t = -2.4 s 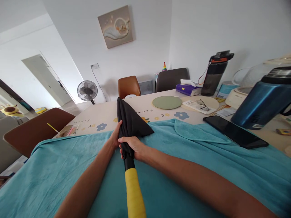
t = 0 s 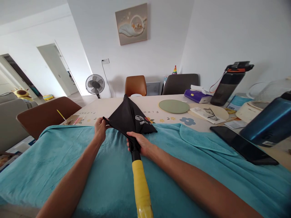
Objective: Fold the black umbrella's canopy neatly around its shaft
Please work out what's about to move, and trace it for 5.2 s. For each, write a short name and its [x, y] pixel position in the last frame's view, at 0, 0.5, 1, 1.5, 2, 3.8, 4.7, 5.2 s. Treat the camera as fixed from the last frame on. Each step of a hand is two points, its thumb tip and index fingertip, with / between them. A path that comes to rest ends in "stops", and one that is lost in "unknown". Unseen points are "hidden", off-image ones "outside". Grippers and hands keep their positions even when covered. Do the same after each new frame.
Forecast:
black umbrella with yellow handle: [131, 130] [131, 129] [131, 129] [132, 129] [132, 130] [133, 129] [128, 136] [129, 135]
left hand: [107, 120]/[108, 120] [106, 118]/[106, 120] [103, 117]/[102, 118] [103, 118]/[103, 119] [110, 122]/[115, 118] [126, 119]/[130, 123] [129, 122]/[135, 127] [133, 122]/[134, 127]
right hand: [127, 133]/[129, 137] [127, 132]/[129, 137] [127, 133]/[129, 137] [127, 136]/[129, 137] [126, 136]/[129, 138] [124, 131]/[126, 136] [118, 141]/[120, 144] [121, 139]/[122, 141]

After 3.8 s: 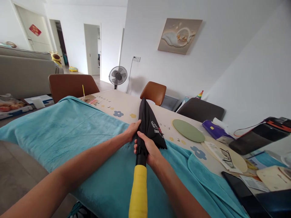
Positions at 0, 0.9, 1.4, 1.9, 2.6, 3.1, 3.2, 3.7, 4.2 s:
black umbrella with yellow handle: [145, 134] [138, 139] [139, 139] [141, 137] [141, 137] [141, 136] stops
left hand: [141, 121]/[143, 127] [144, 127]/[147, 134] [147, 127]/[145, 133] [145, 127]/[141, 129] [160, 139]/[164, 142] [152, 115]/[157, 116] [143, 111]/[148, 111] [129, 115]/[129, 113] [117, 114]/[119, 112]
right hand: [137, 133]/[136, 138] [128, 140]/[129, 143] [131, 139]/[131, 141] [131, 140]/[130, 141] [133, 142]/[132, 142] [132, 139]/[132, 141] [132, 139]/[132, 141] [137, 134]/[133, 140] [135, 136]/[132, 140]

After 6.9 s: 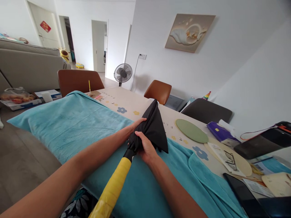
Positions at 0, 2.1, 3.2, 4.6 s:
black umbrella with yellow handle: [142, 130] [144, 133] [144, 130] [149, 129]
left hand: [146, 119]/[149, 126] [166, 130]/[170, 135] [129, 123]/[131, 122] [146, 131]/[145, 130]
right hand: [135, 132]/[133, 134] [137, 135]/[139, 134] [139, 131]/[138, 136] [143, 129]/[142, 133]

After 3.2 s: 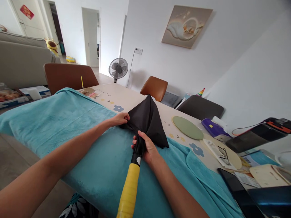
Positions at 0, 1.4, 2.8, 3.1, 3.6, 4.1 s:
left hand: [126, 122]/[129, 121] [144, 131]/[144, 129] [148, 117]/[151, 116] [165, 137]/[168, 143] [148, 112]/[152, 115] [119, 112]/[121, 112]
right hand: [138, 132]/[136, 136] [142, 130]/[141, 133] [132, 137]/[133, 140] [133, 138]/[134, 140] [133, 136]/[133, 140] [136, 133]/[135, 138]

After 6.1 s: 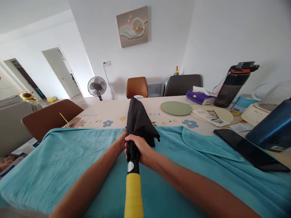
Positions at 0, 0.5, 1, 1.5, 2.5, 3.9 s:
black umbrella with yellow handle: [134, 133] [125, 137] [118, 136] [127, 136] [128, 139] [128, 136]
right hand: [126, 140]/[127, 141] [114, 146]/[116, 147] [110, 147]/[110, 148] [120, 145]/[121, 146] [121, 142]/[120, 144] [121, 142]/[123, 144]

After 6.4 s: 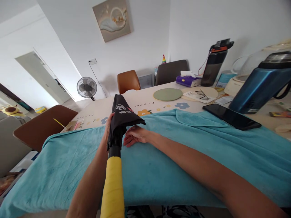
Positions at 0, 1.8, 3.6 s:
black umbrella with yellow handle: [118, 125] [127, 128] [125, 128]
left hand: [116, 113]/[119, 114] [119, 113]/[118, 112] [106, 134]/[108, 130]

